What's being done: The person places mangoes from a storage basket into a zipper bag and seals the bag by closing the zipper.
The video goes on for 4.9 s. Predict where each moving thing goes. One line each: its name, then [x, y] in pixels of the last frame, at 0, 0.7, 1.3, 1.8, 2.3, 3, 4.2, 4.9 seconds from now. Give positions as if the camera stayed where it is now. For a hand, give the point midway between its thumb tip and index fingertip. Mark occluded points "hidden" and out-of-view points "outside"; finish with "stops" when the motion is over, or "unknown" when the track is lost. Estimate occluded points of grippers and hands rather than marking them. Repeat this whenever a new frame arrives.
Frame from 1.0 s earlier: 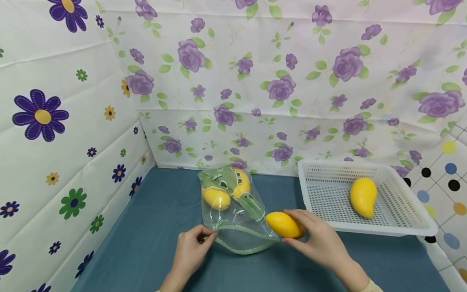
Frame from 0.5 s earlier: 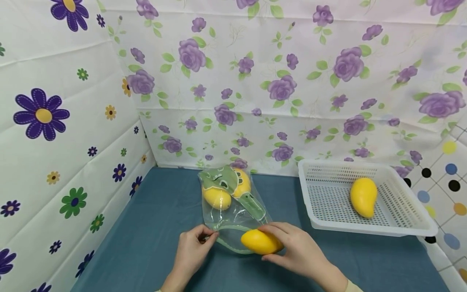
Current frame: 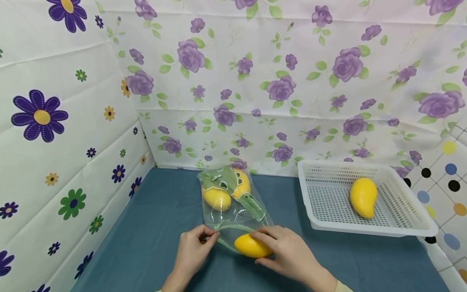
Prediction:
small yellow mango: [254, 246] [240, 252] [237, 246] [240, 242] [241, 242] [239, 235] [241, 212] [239, 203]
right hand: [249, 246] [236, 253] [232, 247] [235, 241] [237, 240] [237, 235] [236, 223] [234, 214]

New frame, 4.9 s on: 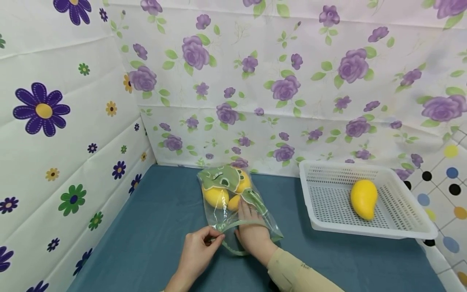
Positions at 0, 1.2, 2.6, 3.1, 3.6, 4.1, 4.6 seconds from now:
right hand: [234, 214] [236, 234] [265, 220] [294, 208] [319, 202] [336, 201] [349, 201]

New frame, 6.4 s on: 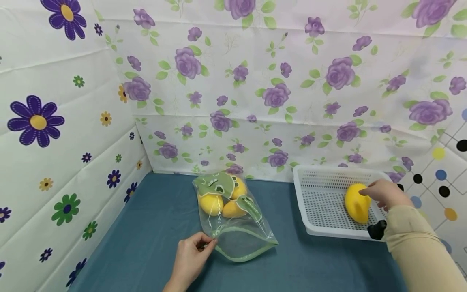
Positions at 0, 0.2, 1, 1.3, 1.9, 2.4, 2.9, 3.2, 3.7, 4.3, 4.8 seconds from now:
large yellow mango: [358, 202] [358, 202] [356, 200] [354, 200] [354, 199] [353, 199] [353, 197] [355, 194] [362, 185] [337, 187] [309, 207]

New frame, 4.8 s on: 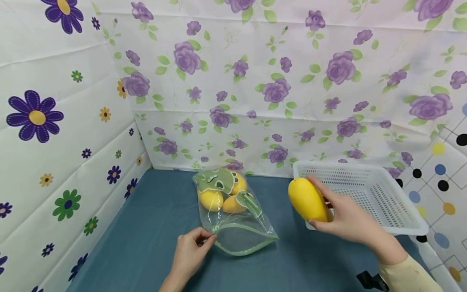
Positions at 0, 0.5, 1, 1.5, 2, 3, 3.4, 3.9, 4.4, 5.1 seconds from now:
large yellow mango: [309, 202] [289, 215] [272, 230] [254, 244] [246, 250] [240, 242] [239, 239] [241, 231] [238, 223] [237, 220]
right hand: [303, 197] [285, 213] [268, 228] [252, 241] [244, 247] [239, 240] [239, 238] [235, 237] [233, 229] [232, 225]

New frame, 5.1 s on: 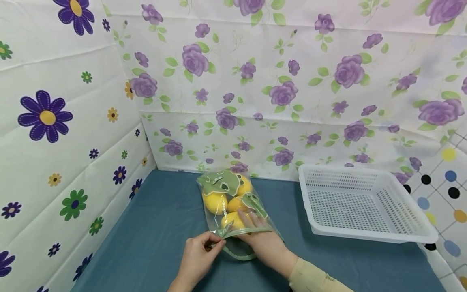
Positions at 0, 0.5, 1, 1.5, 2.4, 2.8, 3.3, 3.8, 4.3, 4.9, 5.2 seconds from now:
left hand: [223, 239] [221, 244] [213, 248] [215, 250] [214, 247] [214, 248] [212, 248] [216, 246] [215, 246] [212, 247] [211, 247]
right hand: [237, 229] [235, 249] [217, 250] [216, 251] [215, 248] [216, 249] [218, 250] [221, 248] [223, 247] [231, 247] [235, 246]

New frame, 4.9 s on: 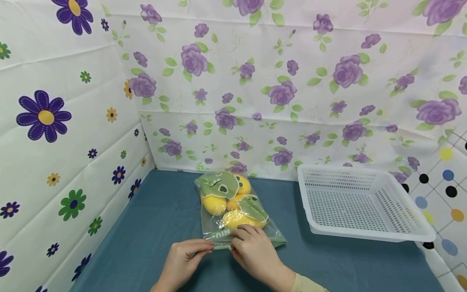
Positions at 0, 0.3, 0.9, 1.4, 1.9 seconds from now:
right hand: [230, 246] [234, 246] [244, 244] [253, 243] [263, 243]

